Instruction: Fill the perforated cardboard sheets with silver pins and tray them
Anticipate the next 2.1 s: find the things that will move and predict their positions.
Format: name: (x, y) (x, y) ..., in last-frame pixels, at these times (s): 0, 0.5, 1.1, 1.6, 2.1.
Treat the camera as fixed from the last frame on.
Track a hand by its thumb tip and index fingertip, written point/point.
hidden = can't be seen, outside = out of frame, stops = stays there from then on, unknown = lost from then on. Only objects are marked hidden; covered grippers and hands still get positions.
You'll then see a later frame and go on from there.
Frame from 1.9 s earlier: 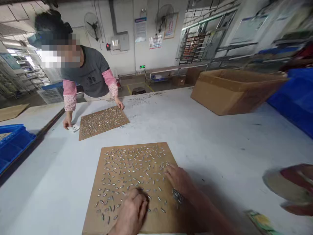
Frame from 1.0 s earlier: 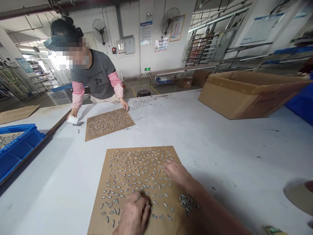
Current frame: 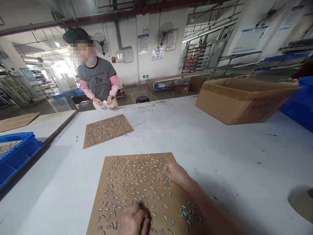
right hand: (167, 172)/(165, 175) (174, 178)/(174, 182) (170, 179)/(169, 183) (163, 179)/(164, 185) (163, 179)/(164, 186)

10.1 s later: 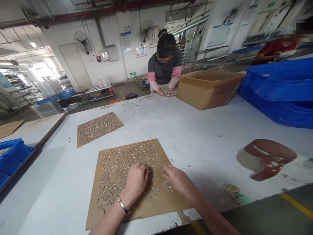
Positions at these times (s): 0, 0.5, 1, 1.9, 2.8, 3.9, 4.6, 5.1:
left hand: (146, 169)/(148, 174) (141, 203)/(143, 206) (140, 214)/(144, 218) (140, 214)/(143, 218) (142, 213)/(145, 216) (140, 212)/(143, 216) (140, 214)/(144, 218) (141, 217)/(144, 219)
right hand: (166, 173)/(165, 175) (166, 173)/(167, 177) (163, 183)/(165, 189) (170, 178)/(170, 183) (172, 181)/(173, 188) (172, 178)/(168, 182) (173, 188)/(171, 192) (170, 187)/(173, 193)

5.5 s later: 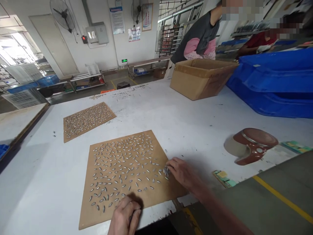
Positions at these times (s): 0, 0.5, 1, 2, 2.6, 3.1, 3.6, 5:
small bunch of silver pins: (166, 172) (165, 173) (165, 173) (166, 176) (166, 178) stops
left hand: (139, 211)/(141, 212) (138, 208)/(139, 211) (137, 206)/(138, 208) (155, 176)/(156, 180) (155, 171)/(157, 172) (142, 176)/(145, 179) (149, 208)/(153, 210) (147, 209)/(152, 210)
right hand: (170, 166)/(168, 168) (159, 155)/(158, 159) (161, 155)/(161, 159) (166, 170)/(164, 171) (164, 163)/(162, 168) (161, 165)/(162, 171) (162, 163)/(161, 166) (172, 176)/(170, 179)

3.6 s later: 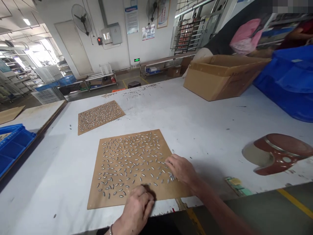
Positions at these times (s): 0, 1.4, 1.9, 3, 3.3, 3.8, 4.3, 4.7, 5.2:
left hand: (151, 200)/(154, 203) (149, 201)/(154, 202) (164, 183)/(166, 181) unknown
right hand: (168, 161)/(167, 164) (177, 175)/(175, 178) (174, 174)/(175, 179) (159, 170)/(158, 175) (161, 174)/(158, 180) (182, 175)/(179, 177) (177, 176)/(175, 180) (149, 162)/(147, 165) unknown

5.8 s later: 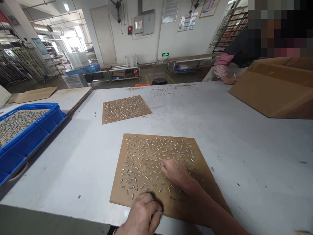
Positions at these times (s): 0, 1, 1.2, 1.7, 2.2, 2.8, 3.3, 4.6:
left hand: (160, 212)/(164, 213) (201, 196)/(203, 197) (198, 195)/(200, 192) (177, 171)/(177, 173) (172, 163)/(171, 164) (169, 163)/(168, 167) (145, 180)/(147, 183) (131, 194)/(133, 195)
right hand: (165, 164)/(165, 169) (219, 202)/(214, 205) (222, 203)/(218, 208) (209, 181)/(203, 181) (186, 164)/(184, 168) (207, 167)/(203, 169) (200, 172)/(195, 170) (184, 203)/(180, 208)

